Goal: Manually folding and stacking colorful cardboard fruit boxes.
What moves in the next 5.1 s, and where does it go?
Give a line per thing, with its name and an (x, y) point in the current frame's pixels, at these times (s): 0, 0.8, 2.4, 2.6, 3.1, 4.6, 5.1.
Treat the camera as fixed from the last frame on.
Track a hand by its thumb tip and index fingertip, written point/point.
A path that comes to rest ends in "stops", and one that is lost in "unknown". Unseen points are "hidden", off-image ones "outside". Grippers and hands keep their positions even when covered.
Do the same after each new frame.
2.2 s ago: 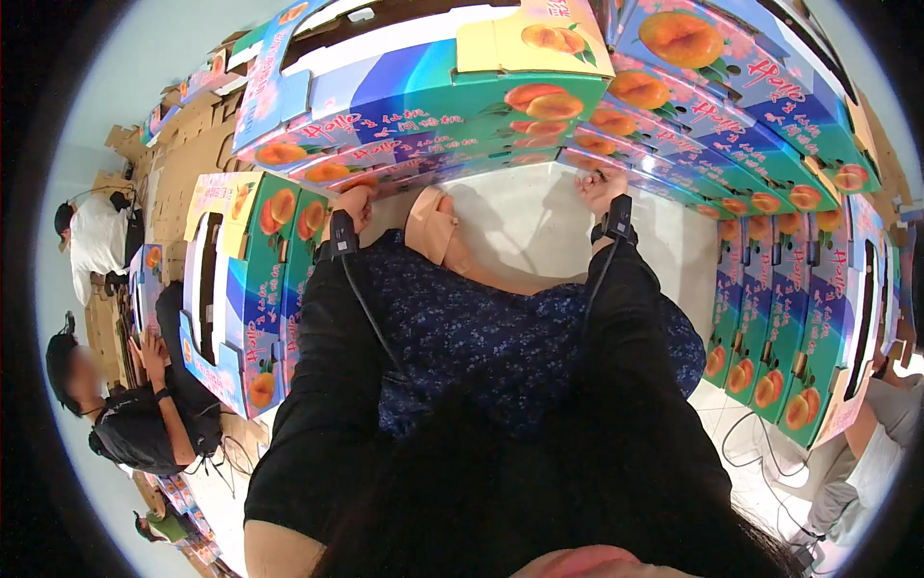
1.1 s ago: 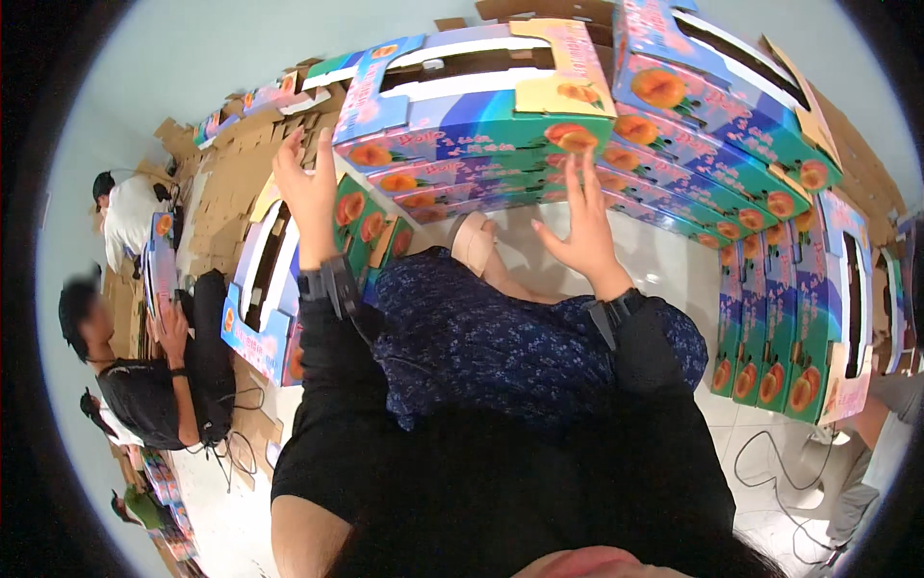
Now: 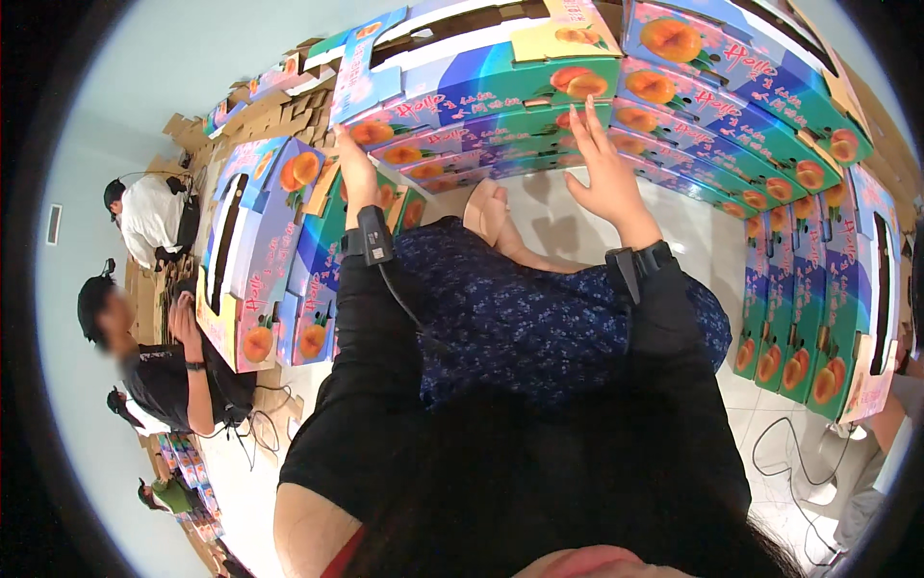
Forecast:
stack of colorful peach boxes: (479, 111) (481, 132) stops
colorful cardboard peach box: (257, 249) (253, 249) (343, 281) (349, 265) (393, 241) (391, 59) (425, 26)
left hand: (334, 128)/(346, 125) (253, 227)/(221, 241) (377, 336)/(408, 341) (384, 330)/(413, 333) (421, 370)/(435, 351) (259, 146)/(284, 125) (293, 91)/(330, 82)
right hand: (572, 176)/(573, 108) (560, 187)/(555, 125) (311, 349)/(265, 171) (333, 324)/(300, 157) (471, 324)/(492, 137) (449, 74)/(462, 76) (481, 76)/(491, 59)

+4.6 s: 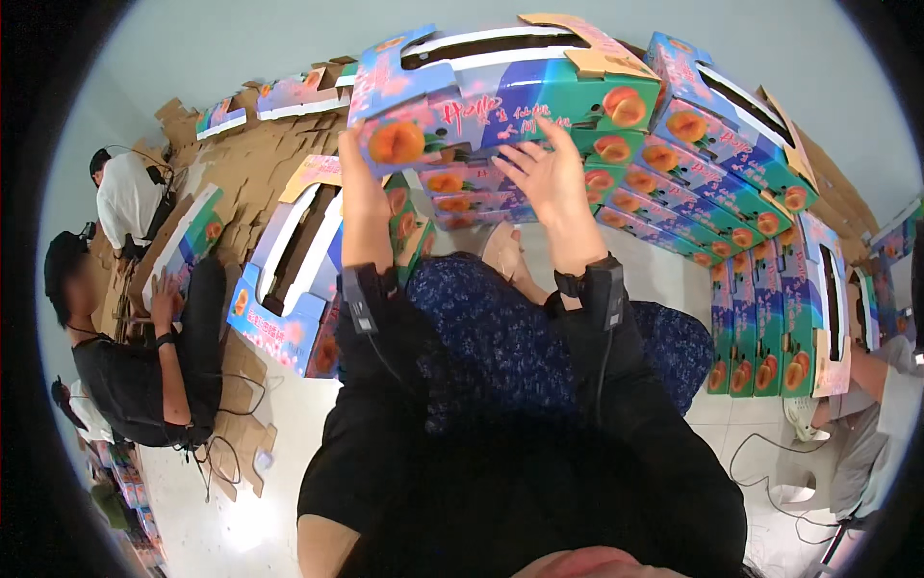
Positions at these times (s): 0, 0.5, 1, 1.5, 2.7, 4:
colorful cardboard peach box: (502, 94) (514, 76) (517, 74) (518, 74) (525, 94) (525, 94)
left hand: (355, 126)/(371, 118) (386, 91)/(410, 97) (395, 91)/(381, 92) (399, 92)/(388, 102) (455, 196)/(442, 188) (469, 242)/(467, 245)
right hand: (545, 121)/(536, 125) (567, 129)/(563, 118) (597, 110)/(628, 59) (599, 117)/(631, 68) (692, 184)/(711, 152) (611, 313)/(620, 302)

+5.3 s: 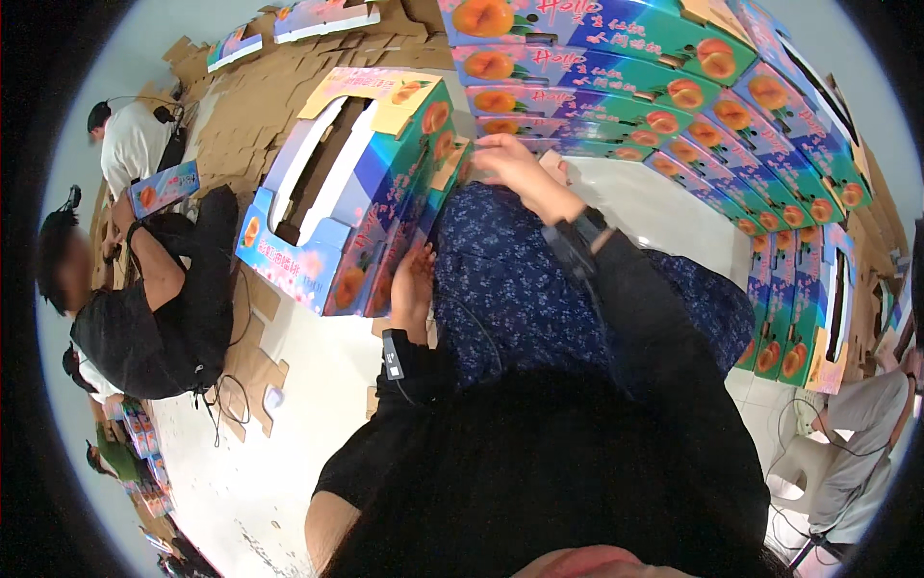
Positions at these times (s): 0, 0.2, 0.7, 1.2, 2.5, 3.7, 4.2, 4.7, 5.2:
left hand: (414, 250)/(421, 240) (407, 265)/(413, 253) (411, 274)/(413, 258) (414, 274)/(416, 261) (405, 294)/(412, 284) (409, 314)/(418, 314) (400, 293)/(413, 295) (266, 272)/(267, 261) (270, 273)/(240, 275)
right hand: (478, 153)/(474, 148) (457, 132)/(439, 143) (458, 138)/(441, 155) (462, 140)/(440, 157) (488, 140)/(481, 140) (446, 142)/(446, 157) (432, 141)/(430, 171) (428, 138)/(420, 170) (431, 130)/(419, 160)

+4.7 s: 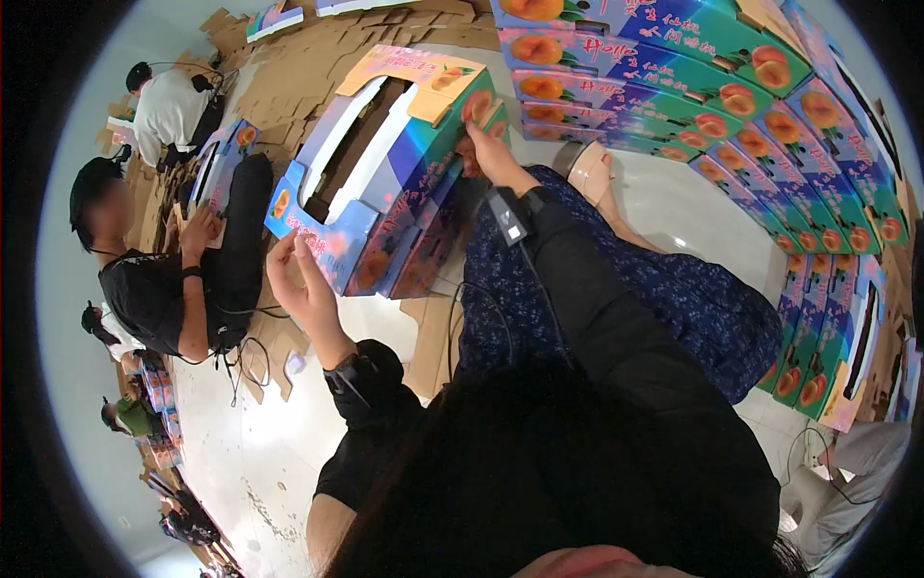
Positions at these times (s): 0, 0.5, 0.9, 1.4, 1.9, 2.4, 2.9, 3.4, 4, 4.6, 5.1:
stack of colorful peach boxes: (390, 171) (389, 167) (391, 164) (385, 171) (389, 166) (383, 169) (384, 162) (386, 240) stops
colorful cardboard peach box: (221, 171) (221, 171) (221, 171) (221, 171) (221, 171) (221, 171) (221, 171) (221, 171) (221, 171) (348, 149) (649, 183)
left hand: (295, 245)/(297, 234) (301, 245)/(271, 244) (307, 240)/(274, 239) (378, 213)/(350, 178) (399, 219)/(362, 181) (412, 220)/(368, 173) (374, 209)/(361, 178) (351, 255)/(346, 271) (258, 266)/(227, 290) (259, 288)/(264, 265) (217, 283)/(232, 195)
right hand: (471, 119)/(461, 151) (475, 110)/(461, 140) (475, 111)/(475, 127) (478, 107)/(463, 139) (474, 110)/(460, 147) (471, 131)/(473, 141) (462, 162)/(454, 108) (476, 162)/(457, 122) (469, 103)/(489, 81) (434, 82)/(508, 67) (887, 202)/(864, 144)

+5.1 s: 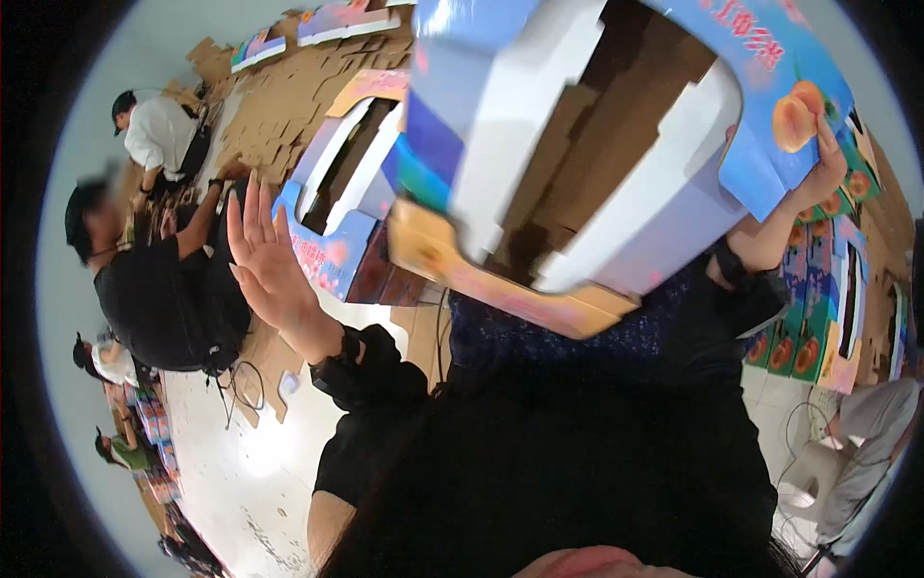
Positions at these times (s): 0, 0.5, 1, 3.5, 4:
colorful cardboard peach box: (599, 152) (673, 240) (553, 190) (853, 296) (859, 290)
left hand: (221, 273)/(234, 199) (536, 325)/(539, 224) (359, 213)/(378, 171) (529, 179)/(549, 178) (400, 157)/(362, 138)
right hand: (823, 126)/(791, 84) (813, 191)/(787, 163) (737, 297)/(711, 262) (856, 387)/(851, 397) (793, 235)/(811, 212)

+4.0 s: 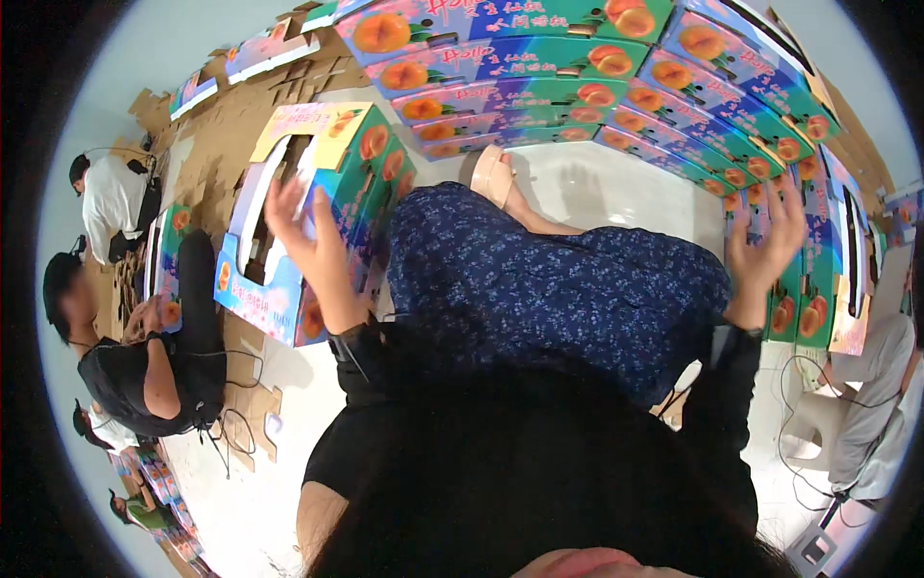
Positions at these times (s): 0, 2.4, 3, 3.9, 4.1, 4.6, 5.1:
colorful cardboard peach box: (498, 19) (503, 24) (506, 21) (518, 29) (515, 59) (513, 118) (519, 120)
left hand: (320, 191)/(283, 178) (337, 19)/(364, 24) (333, 34)/(356, 29) (343, 88)/(353, 67) (343, 142)/(359, 109) (360, 172)/(383, 138) (371, 169)/(383, 138)
right hand: (753, 208)/(772, 181) (620, 195)/(627, 207) (618, 196)/(625, 207) (678, 118)/(643, 101) (685, 141)/(636, 121) (643, 168)/(602, 162) (651, 173)/(623, 155)

